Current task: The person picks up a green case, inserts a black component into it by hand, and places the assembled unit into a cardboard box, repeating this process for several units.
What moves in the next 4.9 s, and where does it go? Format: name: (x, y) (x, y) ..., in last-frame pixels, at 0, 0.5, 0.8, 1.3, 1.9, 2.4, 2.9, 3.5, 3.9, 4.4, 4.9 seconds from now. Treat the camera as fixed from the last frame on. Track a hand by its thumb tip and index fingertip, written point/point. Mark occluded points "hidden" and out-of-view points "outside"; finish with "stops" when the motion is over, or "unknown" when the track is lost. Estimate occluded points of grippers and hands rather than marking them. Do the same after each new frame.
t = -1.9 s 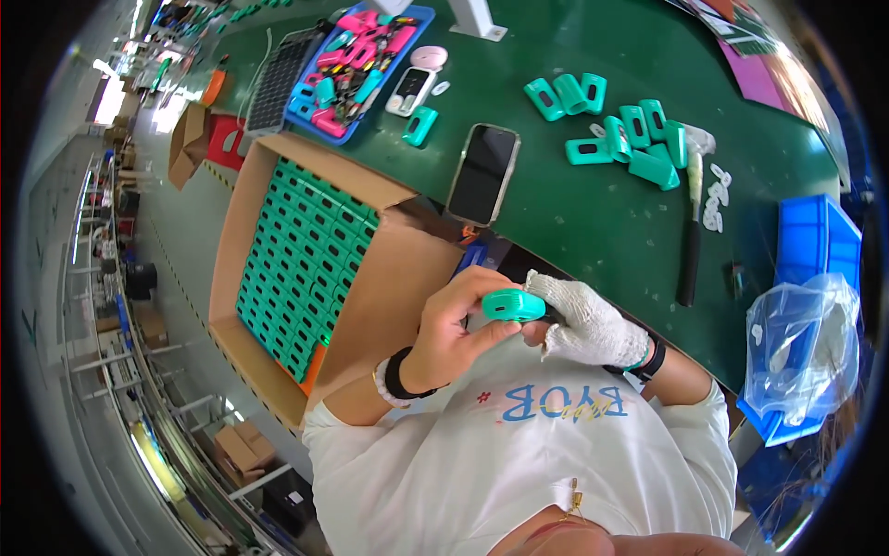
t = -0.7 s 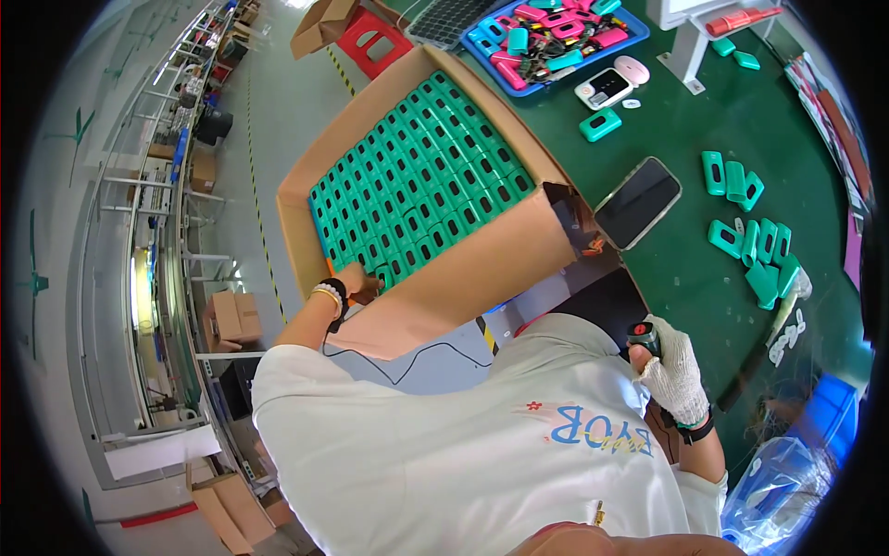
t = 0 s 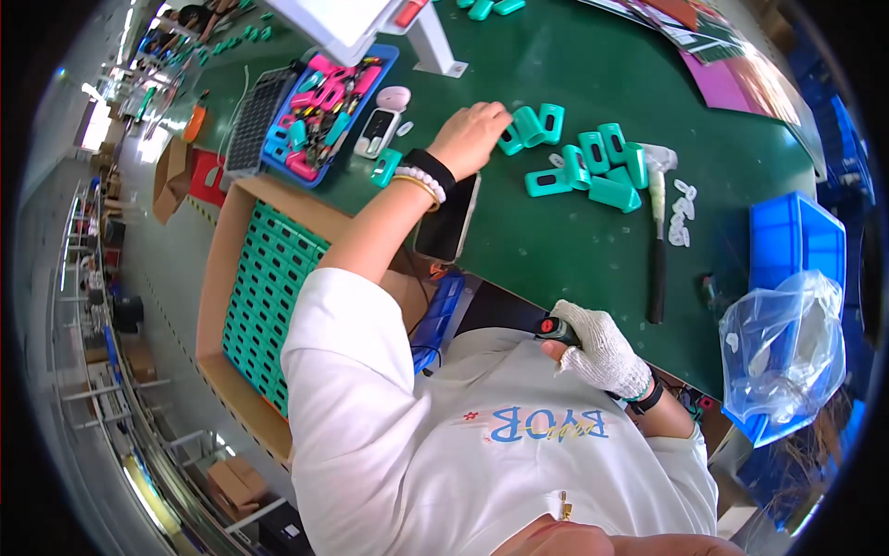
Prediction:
green plastic case: (510, 139) (503, 137) (492, 221) (529, 296) (549, 303) (546, 324) (539, 314) (537, 317) (535, 324) (528, 334) (534, 360)
black component with red tip: (557, 329) (583, 321) (596, 301) (712, 244) (701, 257) (568, 361) (571, 364) (569, 365) (583, 340) (570, 330) (558, 352)
left hand: (494, 138)/(504, 121) (498, 155)/(500, 129) (475, 195)/(498, 203) (505, 271)/(518, 289) (539, 313)/(556, 292) (543, 350)/(563, 306) (530, 340)/(553, 302) (531, 349)/(554, 304) (528, 344)/(548, 312) (539, 355)/(538, 320) (538, 374)/(543, 335)
right hand: (545, 349)/(553, 324) (576, 338)/(583, 312) (588, 321)/(598, 295) (697, 254)/(708, 245) (682, 261)/(691, 258) (579, 353)/(576, 336) (573, 365)/(562, 324) (570, 375)/(560, 335) (570, 357)/(590, 320) (550, 349)/(558, 332) (552, 333)/(558, 355)

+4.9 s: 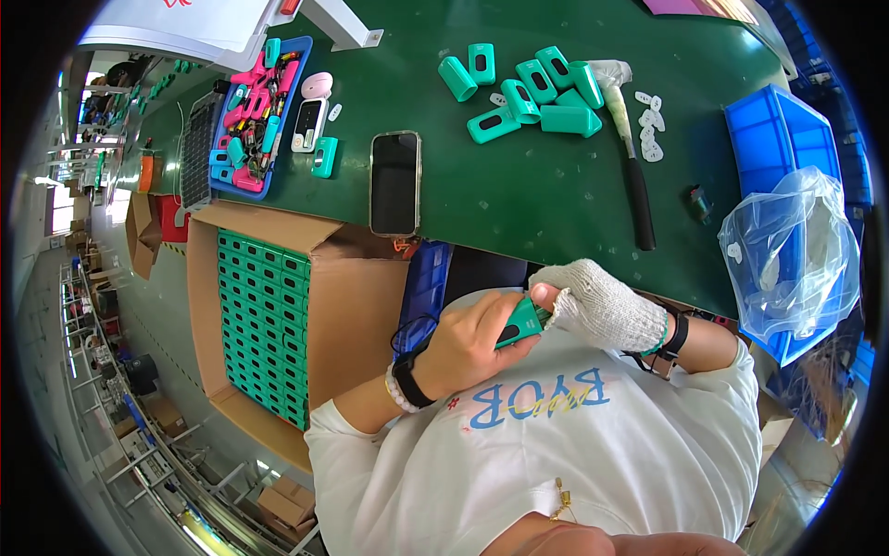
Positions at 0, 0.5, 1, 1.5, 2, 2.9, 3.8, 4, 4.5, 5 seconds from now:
green plastic case: (518, 324) (452, 302) (492, 317) (477, 312) (282, 398) hidden hidden hidden hidden hidden
green plastic case: (493, 124) (493, 124) (493, 124) (493, 124) (493, 124) (493, 124) (502, 223) (506, 240) (521, 245) (514, 250)
black component with red tip: (542, 309) (574, 279) (528, 313) (519, 305) (510, 287) (530, 283) (660, 132) (646, 133) (643, 192) (558, 264)
small white oval insert: hidden hidden hidden hidden hidden hidden hidden hidden (599, 191) (533, 258)
left hand: (528, 335)/(522, 294) (483, 325)/(461, 280) (514, 338)/(498, 292) (481, 333)/(458, 291) (271, 396)/(263, 393) (278, 309)/(269, 310) (509, 239)/(504, 203) (509, 251)/(506, 214) (533, 255)/(515, 222) (521, 256)/(502, 233)
right hand: (529, 290)/(545, 311) (560, 294)/(564, 279) (531, 335)/(519, 293) (506, 328)/(503, 305) (523, 305)/(506, 276) (543, 301)/(526, 274) (663, 140)/(666, 132) (651, 136)/(653, 131) (612, 197)/(630, 188) (553, 277)/(552, 243)

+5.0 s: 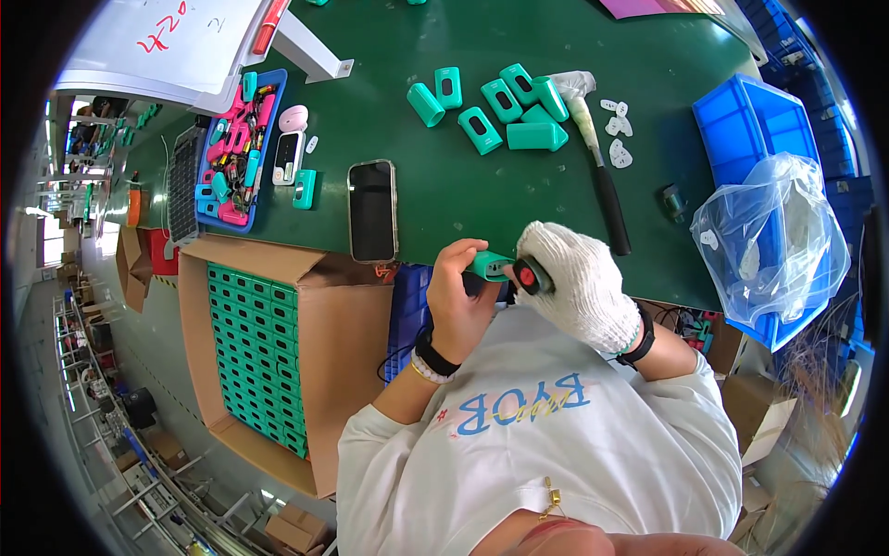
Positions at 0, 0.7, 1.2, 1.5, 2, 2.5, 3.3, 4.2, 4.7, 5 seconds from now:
green plastic case: (489, 265) (480, 278) (441, 231) (419, 204) (433, 267) (464, 276) (473, 276) (470, 276) (497, 325) (476, 311)
black component with red tip: (532, 275) (534, 315) (557, 285) (521, 228) (490, 207) (497, 309) (509, 310) (524, 292) (520, 315) (515, 310)
small white oval insert: (507, 271) (481, 281) (482, 202) (482, 202) hidden hidden hidden (474, 276) hidden hidden
left hand: (497, 270)/(475, 250) (488, 280)/(464, 259) (451, 205)/(464, 183) (431, 218)/(421, 184) (462, 278)/(432, 244) (478, 284)/(456, 261) (480, 280)/(463, 259) (482, 285)/(463, 255) (493, 338)/(504, 300) (490, 330)/(476, 277)
right hand: (528, 288)/(524, 256) (536, 327)/(514, 278) (545, 295)/(545, 262) (524, 240)/(519, 213) (498, 219)/(489, 198) (491, 297)/(489, 283) (515, 312)/(488, 278) (507, 312)/(518, 273) (506, 347)/(511, 314) (504, 306)/(497, 301)

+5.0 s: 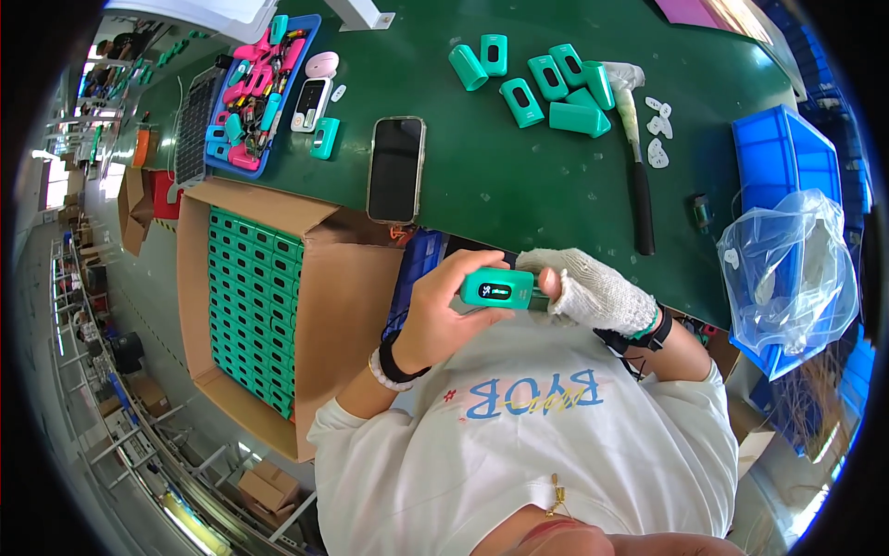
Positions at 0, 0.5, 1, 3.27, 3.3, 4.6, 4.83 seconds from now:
green plastic case: (497, 289) (494, 310) (463, 300) hidden hidden hidden hidden
green plastic case: (521, 103) (521, 103) (521, 103) (521, 103) (521, 103) (530, 247) (525, 251)
black component with red tip: (539, 295) (532, 308) hidden (554, 281) (567, 282) (594, 264) (547, 267)
left hand: (506, 311)/(502, 254) (505, 330)/(499, 277) (468, 324)/(444, 285) (481, 153)/(491, 123) (488, 140)/(501, 114) (533, 255)/(521, 225) (525, 257)/(523, 234)
right hand: (533, 289)/(518, 282) (524, 291)/(520, 304) (472, 329)/(480, 313) (564, 304)/(556, 274) (573, 299)/(568, 272) (568, 272)/(586, 255) (554, 282)/(559, 249)

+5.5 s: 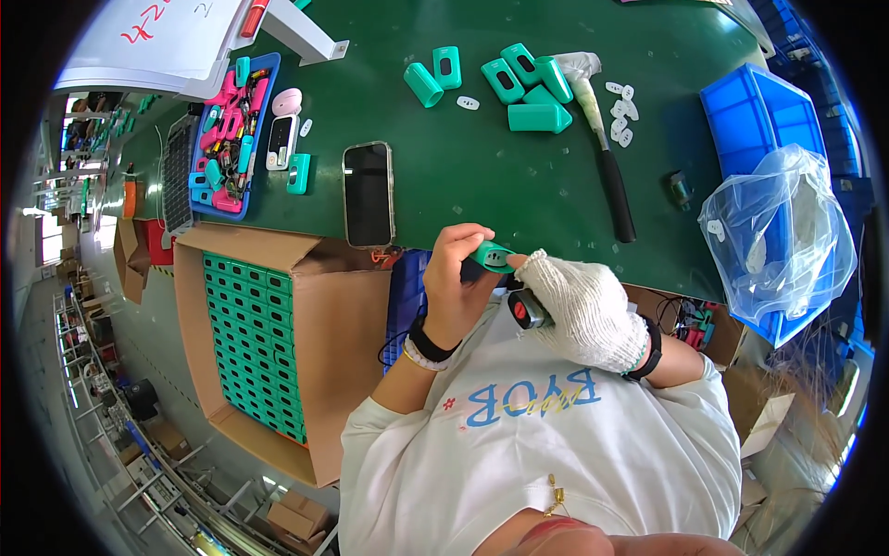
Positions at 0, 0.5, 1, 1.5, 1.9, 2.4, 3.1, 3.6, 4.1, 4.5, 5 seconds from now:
green plastic case: (492, 257) (483, 264) (499, 310) (508, 315) (485, 306) (473, 305) (260, 375) (290, 446) (326, 437) hidden hidden
black component with red tip: (526, 309) (537, 287) (529, 303) (530, 304) (528, 302) (517, 309) (479, 310) (439, 311) (445, 300) (451, 278) (459, 264)
cardboard box of green cases: (275, 347) (275, 347) (275, 347) (275, 347) (275, 347) (275, 347) (275, 347) (275, 347) (275, 347) (275, 347) (252, 346)
left hand: (500, 260)/(483, 234) (499, 274)/(477, 240) (500, 329)/(505, 283) (516, 329)/(510, 287) (500, 325)/(497, 278) (486, 329)/(470, 282) (253, 388)/(255, 372) (286, 444)/(287, 447) (327, 440)/(322, 437) (299, 399)/(282, 402) (336, 331)/(318, 333)
right hand: (531, 315)/(509, 260) (524, 318)/(532, 269) (512, 338)/(520, 300) (522, 275)/(525, 298) (527, 284)/(522, 291) (509, 327)/(506, 305) (485, 324)/(487, 295) (447, 322)/(457, 298) (450, 308)/(461, 287) (456, 289)/(462, 262) (455, 275)/(469, 264)

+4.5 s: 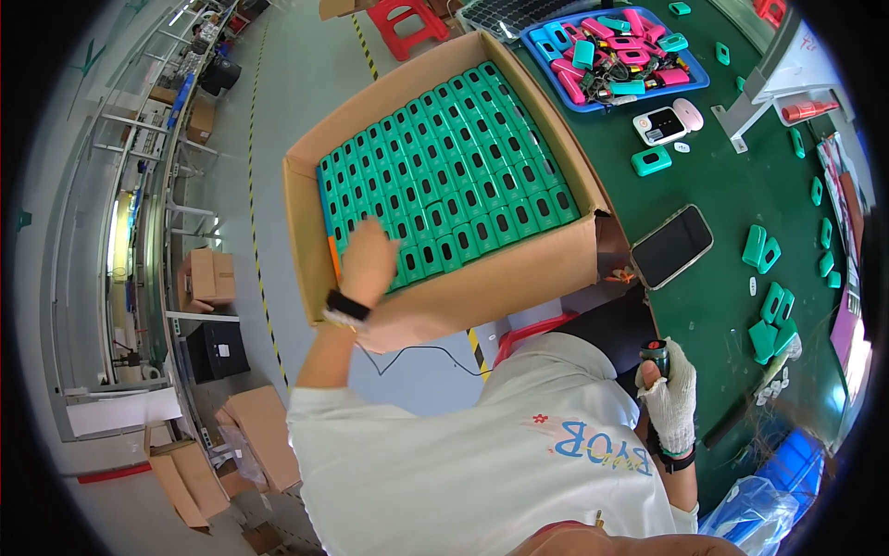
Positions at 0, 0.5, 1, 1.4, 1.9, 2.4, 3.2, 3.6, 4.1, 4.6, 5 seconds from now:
green plastic case: (754, 245) (754, 245) (754, 245) (754, 245) (754, 245) (735, 229) (721, 311) (727, 347) (720, 373) stops
black component with red tip: (654, 357) (659, 356) (645, 359) (665, 383) (704, 424) (739, 436) hidden hidden (801, 424) stops
cardboard box of green cases: (442, 189) (438, 181) (456, 182) (485, 195) stops
left hand: (392, 253)/(374, 235) (524, 269)/(514, 252) (519, 269)/(515, 248) (649, 238)/(655, 211) (721, 283)/(735, 264) (714, 230)/(740, 210) (707, 329)/(714, 308) (711, 357)/(729, 343) (697, 366)/(727, 361) (695, 368)/(725, 365) (695, 359)/(727, 362)
right hand: (643, 363)/(653, 351) (646, 353)/(651, 354) (636, 366)/(650, 357) (655, 391)/(670, 377) (688, 419)/(703, 416) (730, 433)/(741, 432) (780, 383)/(784, 379) (779, 402)/(782, 402) (724, 396)/(738, 390) (704, 409)/(726, 385) (706, 411)/(718, 392)

